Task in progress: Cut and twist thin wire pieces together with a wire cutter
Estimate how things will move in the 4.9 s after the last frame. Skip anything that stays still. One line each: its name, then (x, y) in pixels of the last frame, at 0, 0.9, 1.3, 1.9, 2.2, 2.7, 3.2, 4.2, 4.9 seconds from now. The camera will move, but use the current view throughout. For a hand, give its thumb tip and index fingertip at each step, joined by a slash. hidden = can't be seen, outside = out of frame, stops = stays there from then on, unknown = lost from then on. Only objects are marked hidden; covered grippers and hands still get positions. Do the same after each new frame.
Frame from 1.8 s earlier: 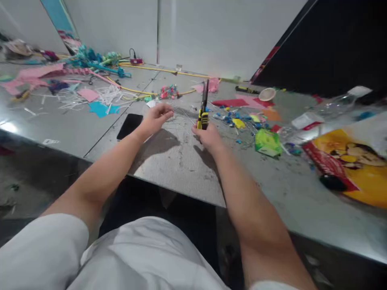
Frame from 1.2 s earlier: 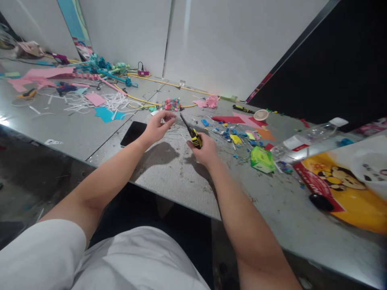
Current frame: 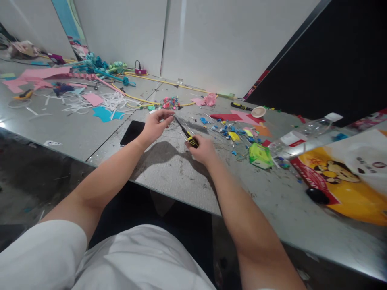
yellow and black wire cutter: (189, 137) (189, 138) (188, 138) (189, 137) (191, 133) (192, 135) (190, 141) (210, 144) (210, 144)
thin silver wire pieces: (172, 116) (173, 116) (171, 116) (172, 117) (172, 116) (172, 118) (175, 123) (179, 132) (182, 135)
left hand: (177, 117)/(173, 116) (173, 118)/(172, 115) (173, 118)/(171, 117) (171, 120)/(171, 116) (174, 119)/(172, 116) (175, 119)/(170, 115) (175, 123)/(172, 120) (180, 130)/(176, 121) (182, 140)/(178, 134)
right hand: (185, 142)/(187, 144) (185, 143)/(186, 145) (186, 144)/(187, 144) (187, 144)/(189, 144) (187, 140)/(192, 140) (190, 143)/(192, 136) (185, 148)/(191, 139) (174, 139)/(178, 141) (178, 135)/(183, 140)

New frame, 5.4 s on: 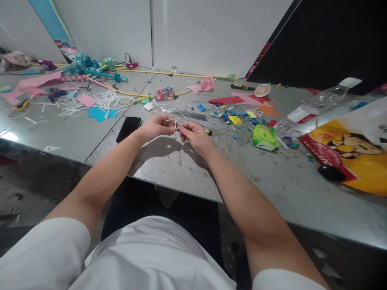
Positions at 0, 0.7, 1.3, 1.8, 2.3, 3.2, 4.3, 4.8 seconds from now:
left hand: (177, 131)/(173, 124) (177, 130)/(176, 122) (177, 136)/(178, 127) (177, 136)/(180, 128) (181, 136)/(180, 128) (181, 136)/(182, 129) (183, 134)/(180, 126) (185, 134)/(182, 125)

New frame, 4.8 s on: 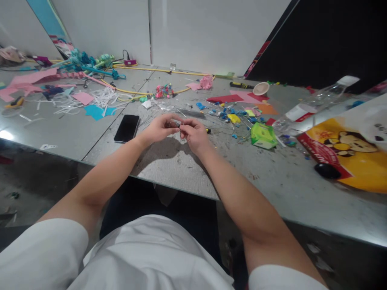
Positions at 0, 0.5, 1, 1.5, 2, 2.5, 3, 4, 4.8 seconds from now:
left hand: (184, 132)/(181, 124) (182, 130)/(178, 123) (180, 130)/(179, 121) (178, 132)/(181, 123) (177, 132)/(180, 123) (182, 134)/(178, 124) (182, 129)/(175, 121) stops
right hand: (174, 124)/(183, 124) (173, 125)/(182, 123) (173, 127)/(182, 124) (175, 129)/(181, 126) (176, 131)/(183, 126) (175, 132)/(183, 128) (175, 131)/(181, 124) (171, 125)/(176, 126) (171, 122)/(177, 129)

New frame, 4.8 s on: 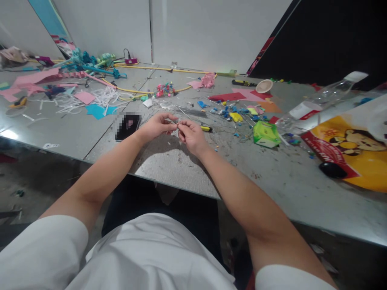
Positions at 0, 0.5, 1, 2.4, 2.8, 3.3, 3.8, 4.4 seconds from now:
thin silver wire pieces: (177, 124) (177, 124) (179, 127) (175, 130) (173, 134) (171, 135) (168, 133) (175, 123)
left hand: (182, 126)/(176, 121) (179, 128)/(179, 124) (179, 130)/(179, 128) (174, 137)/(176, 131) (171, 140)/(175, 135) (170, 144)/(173, 140) (169, 135)/(169, 134) (179, 127)/(175, 117)
right hand: (172, 121)/(178, 127) (176, 127)/(176, 126) (177, 133)/(178, 135) (176, 137)/(174, 138) (174, 139)/(172, 141) (174, 143)/(171, 144) (169, 136)/(167, 144) (172, 126)/(174, 127)

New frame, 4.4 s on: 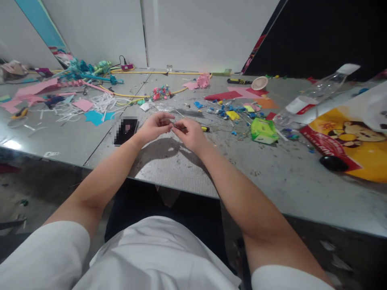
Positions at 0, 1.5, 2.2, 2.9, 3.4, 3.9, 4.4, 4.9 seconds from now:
left hand: (176, 129)/(172, 119) (176, 134)/(175, 123) (179, 128)/(172, 122) (176, 131)/(173, 121) (176, 130)/(173, 122) (178, 127)/(172, 122) (177, 123)/(168, 120) (176, 119)/(171, 120)
right hand: (170, 128)/(172, 129) (169, 129)/(178, 131) (166, 123)/(176, 131) (169, 127)/(177, 125) (171, 128)/(175, 126) (171, 128)/(174, 126) (170, 125)/(170, 125) (170, 120)/(174, 121)

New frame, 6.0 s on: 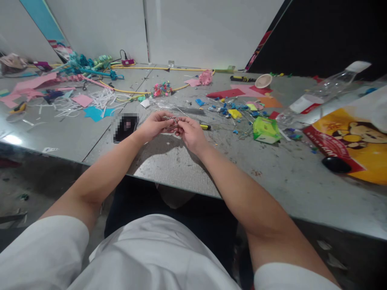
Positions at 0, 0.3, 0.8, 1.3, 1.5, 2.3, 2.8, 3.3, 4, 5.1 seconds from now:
left hand: (179, 118)/(172, 118) (177, 120)/(170, 118) (178, 121)/(171, 118) (180, 120)/(174, 116) (181, 121)/(176, 117) (180, 121)/(175, 116) (183, 122)/(174, 120) (182, 124)/(174, 121) (179, 130)/(176, 124) (180, 132)/(174, 127)
right hand: (171, 120)/(175, 121) (169, 119)/(173, 123) (170, 116)/(173, 121) (168, 117)/(176, 120) (168, 118)/(176, 121) (169, 118)/(176, 123) (172, 117)/(179, 126) (170, 118)/(179, 127) (170, 120)/(177, 129) (175, 125)/(175, 129)

